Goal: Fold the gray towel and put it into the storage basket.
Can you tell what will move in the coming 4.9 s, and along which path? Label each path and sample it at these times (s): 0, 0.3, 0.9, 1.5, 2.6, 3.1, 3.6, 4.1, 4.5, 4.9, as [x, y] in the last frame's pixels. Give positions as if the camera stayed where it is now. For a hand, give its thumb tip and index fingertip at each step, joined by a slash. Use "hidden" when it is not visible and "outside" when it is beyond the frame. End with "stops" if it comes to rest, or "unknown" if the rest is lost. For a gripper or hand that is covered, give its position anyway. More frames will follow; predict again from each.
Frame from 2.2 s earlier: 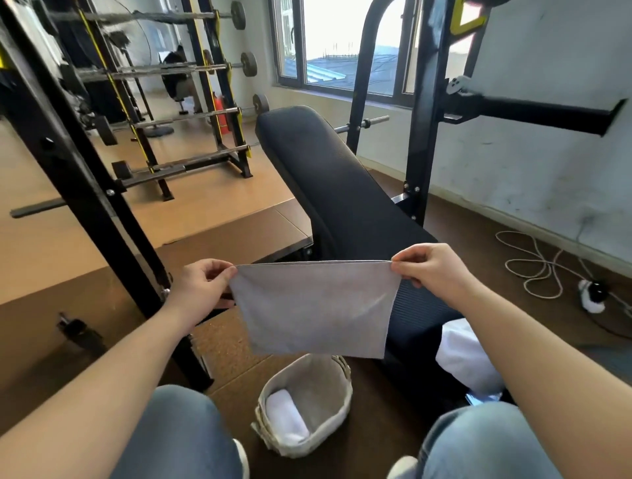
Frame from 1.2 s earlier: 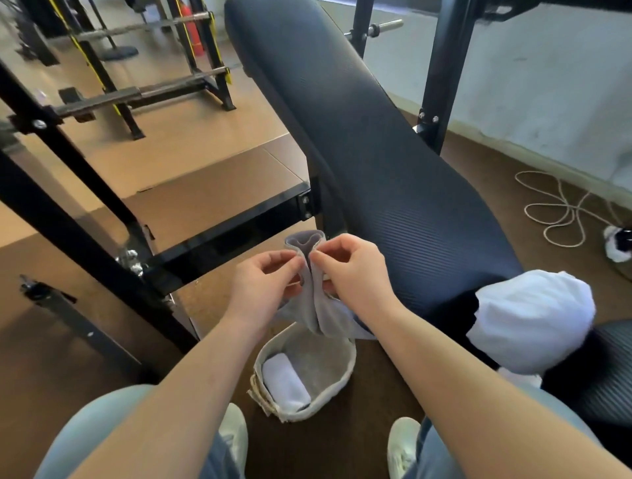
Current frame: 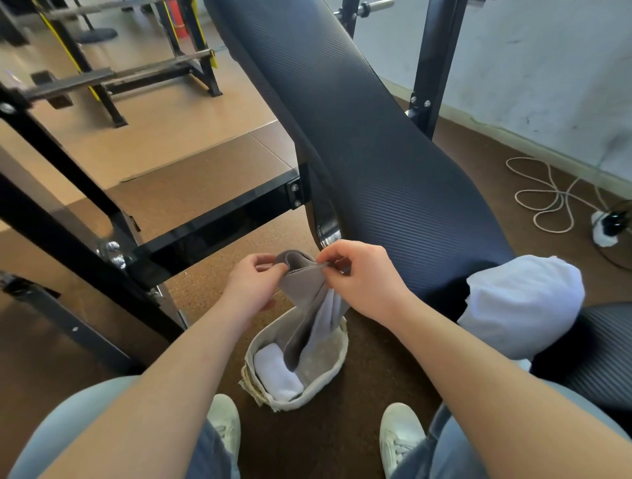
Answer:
gray towel: [312, 301] [314, 323] [316, 312] [317, 290] [313, 283] [317, 288] [308, 299] [312, 285] [314, 280] [321, 286]
left hand: [284, 260]/[273, 251] [291, 285]/[280, 274] [273, 275]/[281, 284] [287, 280]/[288, 267] [282, 277]/[277, 241] [286, 258]/[282, 251] [273, 246]/[271, 245] [267, 255]/[280, 237] [261, 259]/[276, 241] [287, 266]/[296, 253]
right hand: [327, 268]/[316, 256] [324, 279]/[311, 270] [353, 277]/[339, 271] [353, 254]/[347, 251] [349, 273]/[341, 242] [352, 247]/[350, 237] [347, 249]/[344, 245] [341, 273]/[331, 244] [346, 270]/[332, 237] [345, 267]/[335, 243]

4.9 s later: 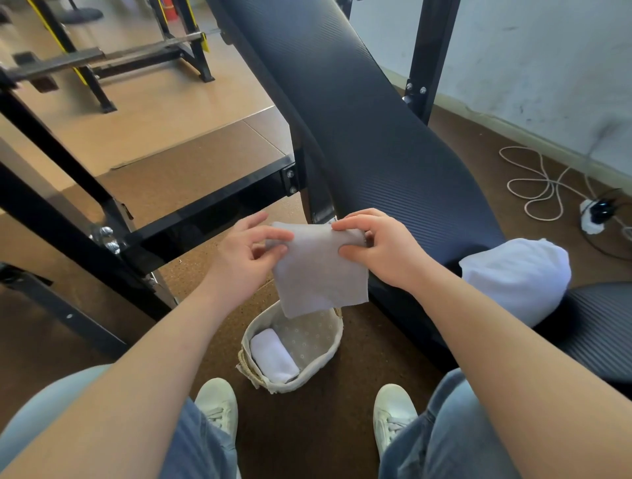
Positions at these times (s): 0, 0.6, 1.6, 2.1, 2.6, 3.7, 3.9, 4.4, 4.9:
gray towel: [318, 267] [310, 256] [308, 259] [301, 253] [300, 278] [302, 330] [296, 340] [296, 347] [293, 346]
left hand: [284, 246]/[293, 234] [282, 247]/[281, 222] [294, 281]/[285, 240] [284, 269]/[281, 241] [270, 293]/[259, 254] [273, 312]/[266, 305] [282, 355]/[272, 324] [285, 363]/[273, 333] [283, 365]/[267, 329]
right hand: [342, 248]/[331, 224] [347, 244]/[334, 220] [338, 267]/[325, 236] [333, 245]/[324, 236] [327, 310]/[319, 260] [298, 323]/[306, 309] [298, 333]/[298, 315] [298, 345]/[294, 314] [294, 354]/[279, 318]

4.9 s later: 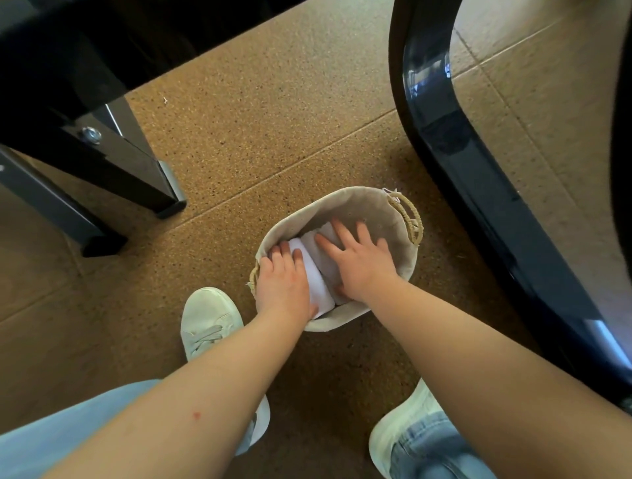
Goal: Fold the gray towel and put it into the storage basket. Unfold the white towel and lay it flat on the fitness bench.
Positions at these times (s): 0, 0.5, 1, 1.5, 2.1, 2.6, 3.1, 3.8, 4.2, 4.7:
gray towel: [325, 252] [331, 256] [326, 263] [333, 262] [333, 262] hidden hidden hidden hidden hidden
left hand: [316, 295]/[296, 241] [319, 298]/[321, 244] [307, 301]/[317, 243] [319, 310]/[321, 251] [434, 356]/[435, 259] outside outside unknown
right hand: [333, 282]/[317, 228] [335, 289]/[334, 228] [332, 292]/[323, 232] [355, 292]/[356, 218] [456, 346]/[480, 225] unknown

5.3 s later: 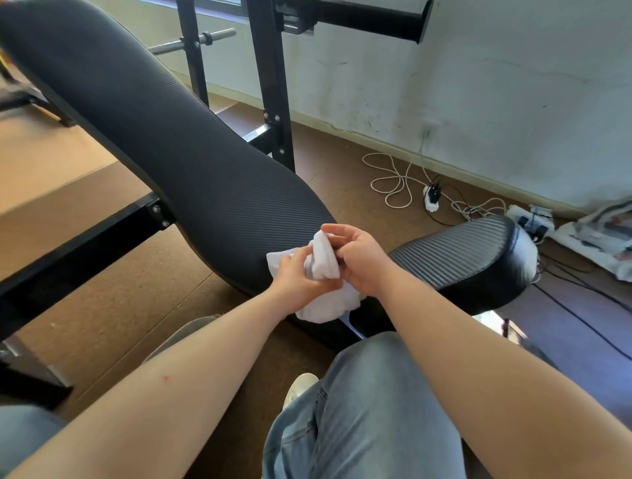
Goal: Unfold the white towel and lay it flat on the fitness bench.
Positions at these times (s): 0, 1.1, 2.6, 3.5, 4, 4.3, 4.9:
white towel: [322, 281] [311, 274] [289, 300] [270, 291] [208, 268] [214, 246] [213, 251]
dark purple towel: hidden [314, 248] [330, 268] [331, 281] stops
left hand: [347, 277]/[324, 251] [288, 237]/[297, 238] [281, 260]/[276, 226] [257, 266]/[260, 236] [154, 237]/[162, 230] [120, 226]/[116, 214] [92, 235]/[97, 238]
right hand: [332, 248]/[322, 230] [326, 260]/[328, 238] [341, 261]/[366, 251] [265, 252]/[259, 235] [228, 180]/[215, 185] [256, 167]/[252, 177] [258, 158]/[256, 166]

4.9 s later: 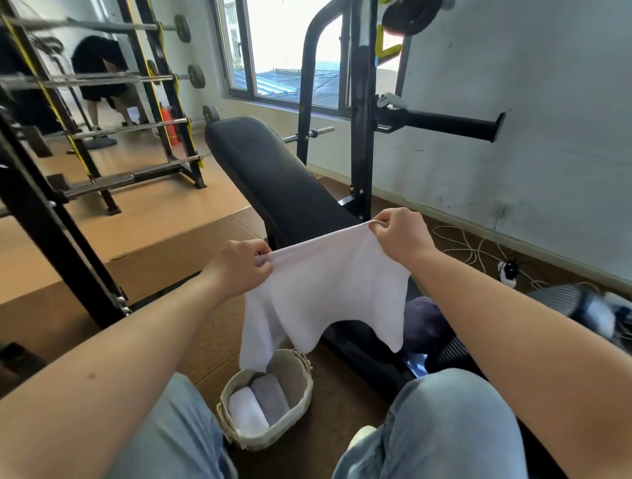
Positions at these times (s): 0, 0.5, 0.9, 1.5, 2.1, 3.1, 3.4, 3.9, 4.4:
white towel: [321, 283] [308, 282] [295, 280] [327, 269] [334, 251] [330, 242] [314, 239] [318, 223] [299, 213]
left hand: [268, 257]/[270, 259] [229, 268]/[236, 256] [230, 232]/[232, 229] [278, 205]/[281, 205] [320, 196]/[325, 190] [280, 213]/[282, 198] [268, 197]/[267, 198] [252, 171]/[255, 162] [231, 155]/[242, 154]
right hand: [374, 219]/[370, 225] [367, 217]/[364, 224] [361, 234]/[352, 238] [375, 244]/[368, 246] [394, 253]/[394, 250] [298, 209]/[296, 198] [283, 196]/[292, 184] [311, 153]/[306, 155] [297, 139]/[293, 141]

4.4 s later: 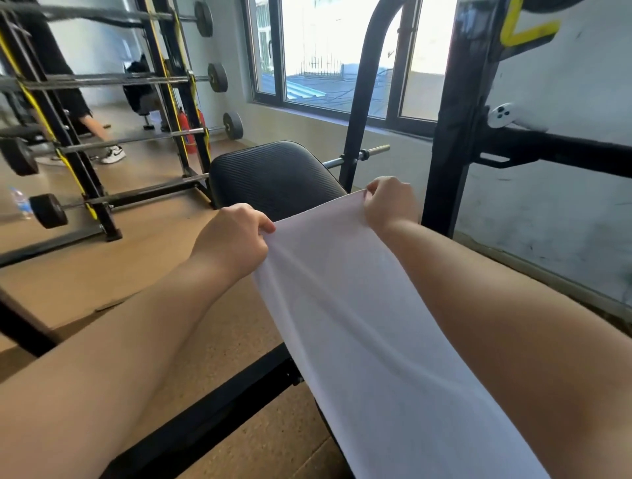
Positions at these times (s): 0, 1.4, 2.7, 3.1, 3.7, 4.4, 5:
white towel: [380, 346] [415, 375] [401, 370] [400, 360] [387, 339] [346, 301] [337, 289]
left hand: [253, 228]/[272, 222] [348, 286]/[329, 238] outside outside [320, 339]/[325, 340] [247, 232]/[247, 236] [237, 230]/[241, 231]
right hand: [375, 191]/[364, 192] [391, 243]/[406, 215] outside/[562, 466] [587, 469]/[582, 448] [505, 304]/[500, 299] [391, 189]/[384, 192] [361, 185]/[358, 186]

